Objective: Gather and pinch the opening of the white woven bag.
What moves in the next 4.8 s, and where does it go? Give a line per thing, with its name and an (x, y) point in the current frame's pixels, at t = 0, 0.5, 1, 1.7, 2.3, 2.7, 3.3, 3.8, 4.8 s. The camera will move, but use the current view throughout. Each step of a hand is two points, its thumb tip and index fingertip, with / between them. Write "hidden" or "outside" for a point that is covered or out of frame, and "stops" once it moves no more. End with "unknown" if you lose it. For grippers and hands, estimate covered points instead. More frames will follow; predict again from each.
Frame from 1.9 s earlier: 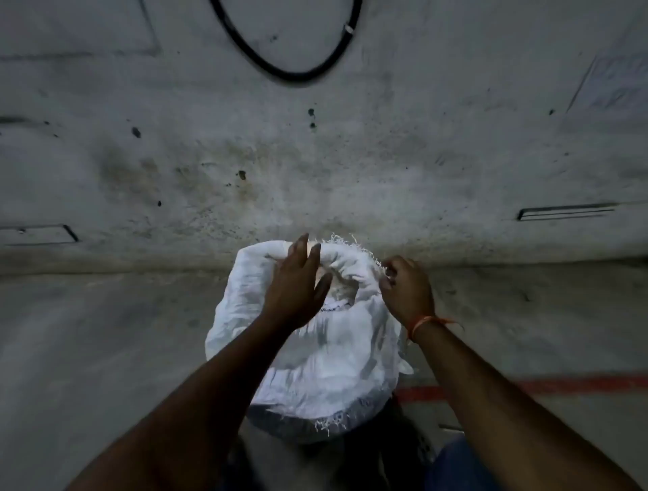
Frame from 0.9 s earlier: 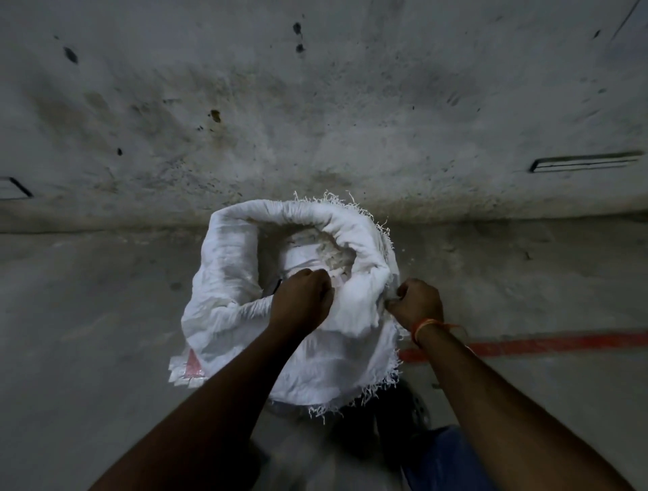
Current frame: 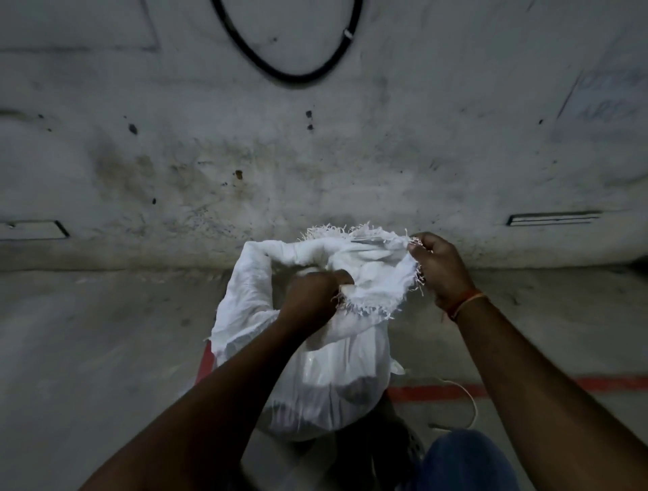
white woven bag: (314, 339) (322, 328) (324, 311) (315, 290) (316, 289) (315, 296) (307, 290) (308, 293) (309, 295)
left hand: (339, 291)/(351, 282) (342, 220)/(378, 173) (339, 167)/(352, 167) (336, 200)/(324, 183) (328, 181)/(317, 169) (332, 190)/(332, 169) (332, 206)/(326, 194) (322, 222)/(305, 218) (307, 211)/(310, 201)
right hand: (411, 247)/(406, 250) (414, 186)/(405, 192) (414, 143)/(405, 140) (374, 172)/(373, 156) (369, 186)/(371, 185) (333, 189)/(331, 182) (353, 188)/(347, 181) (359, 202)/(356, 194) (305, 223)/(324, 184)

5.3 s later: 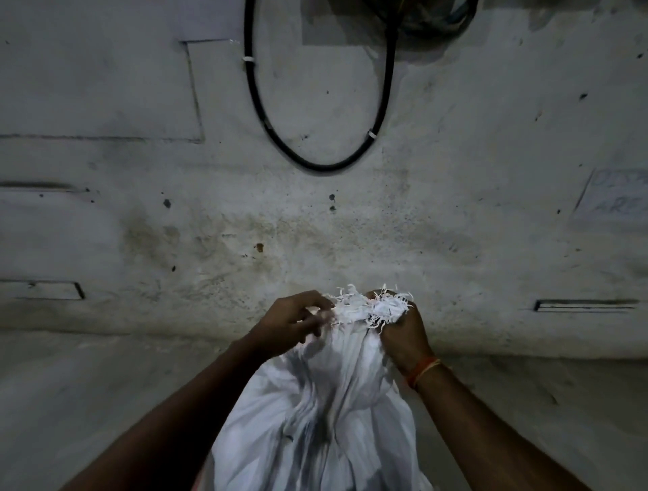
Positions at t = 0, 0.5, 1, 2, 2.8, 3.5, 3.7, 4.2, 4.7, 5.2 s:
white woven bag: (324, 410) (323, 412) (330, 413) (324, 409) (323, 402) (324, 395) (321, 390) (316, 395) (318, 396) (321, 399)
left hand: (329, 313)/(328, 313) (321, 335)/(308, 340) (305, 295)/(309, 290) (331, 309)/(328, 305) (331, 315)/(325, 317) (308, 295)/(311, 299) (310, 283)/(313, 283) (315, 300)/(327, 285) (309, 326)/(312, 311) (315, 333)/(316, 306)
right hand: (370, 316)/(363, 302) (358, 316)/(357, 295) (372, 313)/(367, 297) (355, 304)/(361, 289) (353, 302)/(348, 293) (367, 304)/(364, 293) (366, 303)/(363, 291) (319, 310)/(321, 288) (350, 314)/(347, 296) (357, 321)/(353, 303)

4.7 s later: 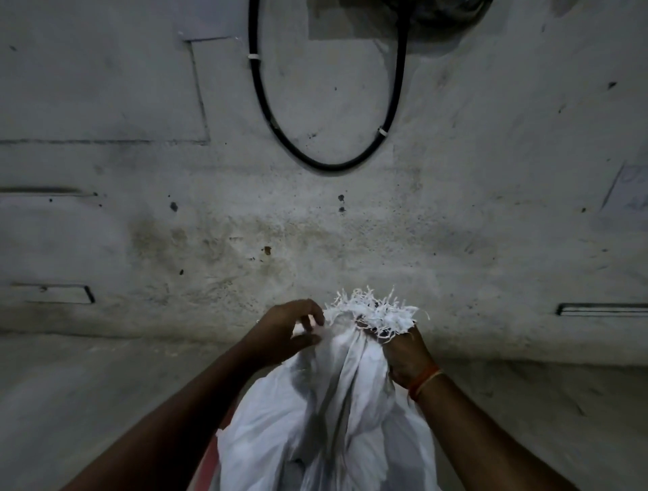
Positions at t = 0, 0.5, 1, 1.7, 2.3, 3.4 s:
white woven bag: (329, 415) (332, 418) (331, 418) (339, 418) (320, 403) (311, 389)
left hand: (319, 338)/(321, 321) (325, 345)/(325, 315) (309, 309)/(300, 327) (343, 349)/(320, 346) (337, 287)/(345, 281) (303, 282)/(327, 278)
right hand: (362, 325)/(359, 305) (370, 333)/(366, 313) (371, 336)/(372, 318) (383, 341)/(383, 324) (336, 312)/(342, 292) (338, 338)/(345, 309)

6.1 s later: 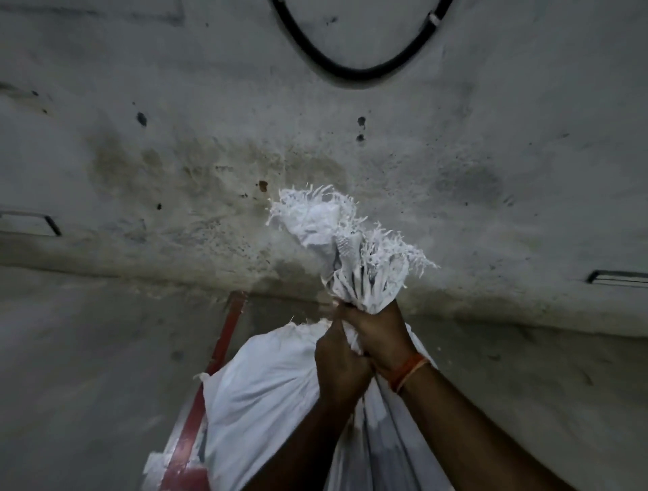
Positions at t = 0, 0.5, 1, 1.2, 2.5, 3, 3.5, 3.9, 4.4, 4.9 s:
white woven bag: hidden (338, 414) (334, 429) (334, 436) (334, 426) (335, 427) (335, 429) (335, 428) (337, 441) (338, 443)

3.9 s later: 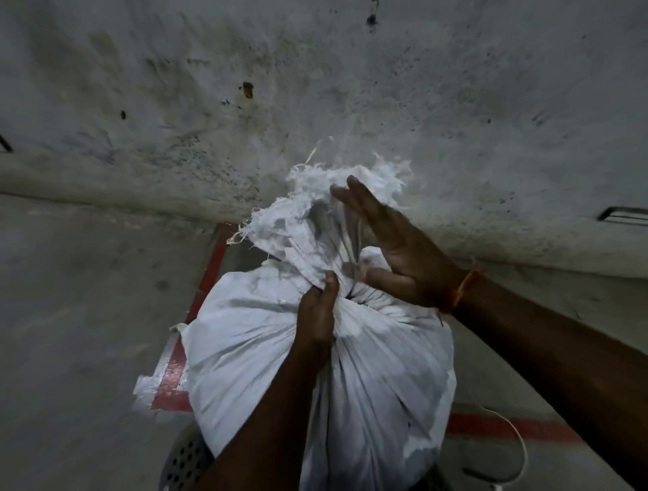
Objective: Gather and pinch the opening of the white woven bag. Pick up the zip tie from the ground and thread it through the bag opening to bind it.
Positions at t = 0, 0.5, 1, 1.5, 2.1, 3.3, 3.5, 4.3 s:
white woven bag: (329, 354) (331, 366) (332, 368) (331, 368) (340, 388) (430, 363) stops
white zip tie: (523, 447) (523, 447) (523, 447) (523, 447) (523, 447) (523, 447) (523, 447) (572, 425)
left hand: (330, 267)/(342, 278) (348, 285)/(321, 276) (370, 310)/(352, 271) (369, 299)/(356, 265) (417, 326)/(421, 297) (531, 436)/(535, 432) (512, 447)/(511, 440) (490, 480)/(491, 463)
right hand: (352, 266)/(349, 181) (345, 286)/(342, 276) (375, 299)/(351, 258) (386, 292)/(376, 263) (462, 324)/(457, 287) (553, 449)/(553, 429) (536, 466)/(535, 448) (505, 465)/(509, 461)

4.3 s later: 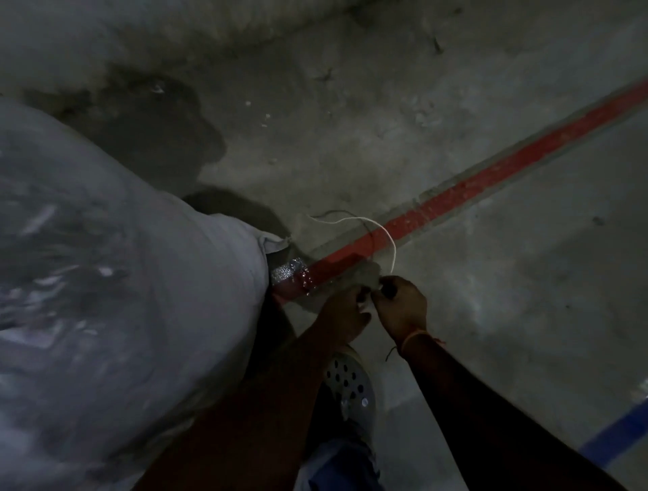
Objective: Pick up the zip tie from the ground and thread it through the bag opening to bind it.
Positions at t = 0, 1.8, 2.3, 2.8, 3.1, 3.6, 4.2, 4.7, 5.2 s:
white woven bag: (111, 294) outside outside outside outside outside outside outside outside

